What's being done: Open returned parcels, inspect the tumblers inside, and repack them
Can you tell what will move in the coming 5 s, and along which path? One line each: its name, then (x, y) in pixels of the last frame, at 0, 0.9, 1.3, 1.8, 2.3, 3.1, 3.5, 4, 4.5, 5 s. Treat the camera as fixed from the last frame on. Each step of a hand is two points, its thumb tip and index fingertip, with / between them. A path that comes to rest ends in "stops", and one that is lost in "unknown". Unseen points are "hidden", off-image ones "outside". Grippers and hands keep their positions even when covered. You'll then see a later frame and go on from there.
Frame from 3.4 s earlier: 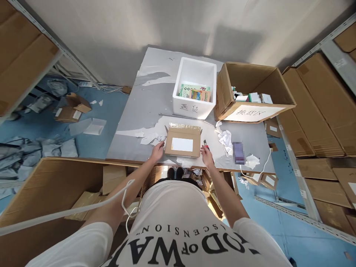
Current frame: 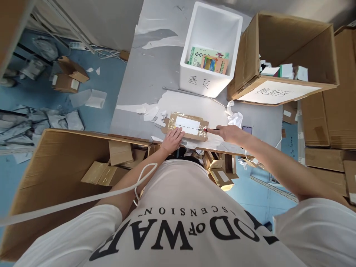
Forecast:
opened small cardboard box with white label: (187, 126) (191, 127) (190, 126) (190, 126) (190, 126) (191, 119) (190, 121) (188, 120) (190, 120) (191, 119)
red and black utility knife: (213, 131) (224, 139) (222, 137) (220, 139) (230, 148) (220, 119) (216, 126) (212, 135) (206, 138) (213, 127)
left hand: (181, 141)/(184, 133) (190, 141)/(190, 119) (191, 140)/(190, 118) (191, 139)/(190, 119) (191, 139)/(190, 119) (171, 122)/(173, 120) (184, 134)/(180, 130) (183, 132)/(179, 128) (185, 134)/(185, 108) (186, 124)/(183, 111)
right hand: (226, 135)/(206, 130) (219, 146)/(217, 137) (218, 145)/(217, 137) (220, 148)/(216, 139) (225, 155)/(226, 146) (217, 119)/(216, 119) unknown

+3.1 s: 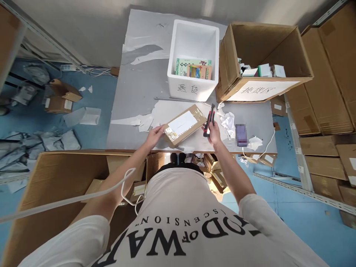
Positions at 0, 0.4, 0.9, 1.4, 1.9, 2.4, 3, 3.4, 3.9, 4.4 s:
red and black utility knife: (209, 121) (207, 129) (205, 139) (199, 143) (205, 131) (211, 116) (209, 130) (209, 130) (211, 130) (206, 140)
left hand: (165, 129)/(167, 127) (179, 140)/(175, 136) (178, 138)/(174, 134) (180, 140)/(177, 114) (180, 130)/(176, 118) (181, 125)/(180, 122) stops

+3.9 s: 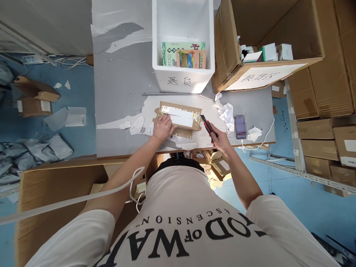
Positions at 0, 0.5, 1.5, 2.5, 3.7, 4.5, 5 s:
opened small cardboard box with white label: (180, 118) (180, 118) hidden (180, 122) (230, 188) hidden hidden
red and black utility knife: (209, 128) (204, 138) (213, 133) stops
crumpled white packing paper: hidden hidden hidden (154, 124) (178, 132) (176, 133) (229, 167)
left hand: (176, 126)/(174, 121) (176, 126)/(173, 123) (167, 134)/(159, 120) (157, 118)/(155, 119) (231, 161)/(228, 162) (178, 140)/(170, 126) (208, 156)/(206, 145)
right hand: (210, 133)/(210, 123) (209, 145)/(206, 135) unknown

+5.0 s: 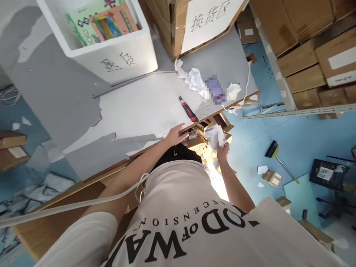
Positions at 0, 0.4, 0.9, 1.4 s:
crumpled white packing paper: (215, 136) (215, 148) (202, 145) hidden
left hand: (188, 134)/(184, 124) (193, 136)/(191, 128) (139, 137)/(126, 129) (115, 210)/(100, 225)
right hand: (216, 143)/(220, 141) (222, 142)/(232, 140) (179, 104)/(185, 92) (104, 163)/(94, 146)

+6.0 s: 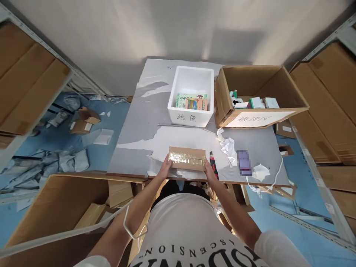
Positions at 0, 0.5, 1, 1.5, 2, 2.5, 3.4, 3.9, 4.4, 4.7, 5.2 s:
left hand: (171, 160)/(171, 152) (175, 165)/(172, 152) (173, 168)/(171, 158) (170, 157)/(172, 156) (170, 156)/(172, 158) unknown
right hand: (207, 160)/(201, 156) (209, 160)/(203, 157) (201, 171)/(200, 162) (202, 161)/(199, 163) (201, 160)/(200, 162) (199, 172)/(200, 163) (202, 157)/(203, 161) (204, 163)/(204, 159) (202, 164)/(202, 161) (202, 161)/(203, 164) (207, 166)/(205, 163)

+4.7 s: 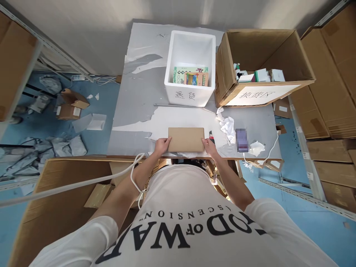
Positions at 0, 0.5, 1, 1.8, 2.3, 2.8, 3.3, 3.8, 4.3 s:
red and black utility knife: (212, 138) (212, 138) (212, 138) (212, 138) (210, 140) (161, 133) (147, 136) (155, 131) (207, 133)
taped small cardboard parcel: (186, 139) (186, 139) (186, 138) (186, 133) stops
left hand: (171, 137)/(170, 144) (170, 143)/(170, 142) (173, 150)/(173, 146) (174, 135)/(171, 136) (173, 134)/(168, 128) (178, 145)/(184, 140) stops
right hand: (202, 139)/(202, 143) (206, 144)/(204, 142) (199, 151)/(201, 142) (202, 136)/(202, 139) (209, 147)/(214, 141) (193, 131)/(189, 122) (184, 135)/(175, 129) (190, 136)/(179, 131) (227, 140)/(212, 133)

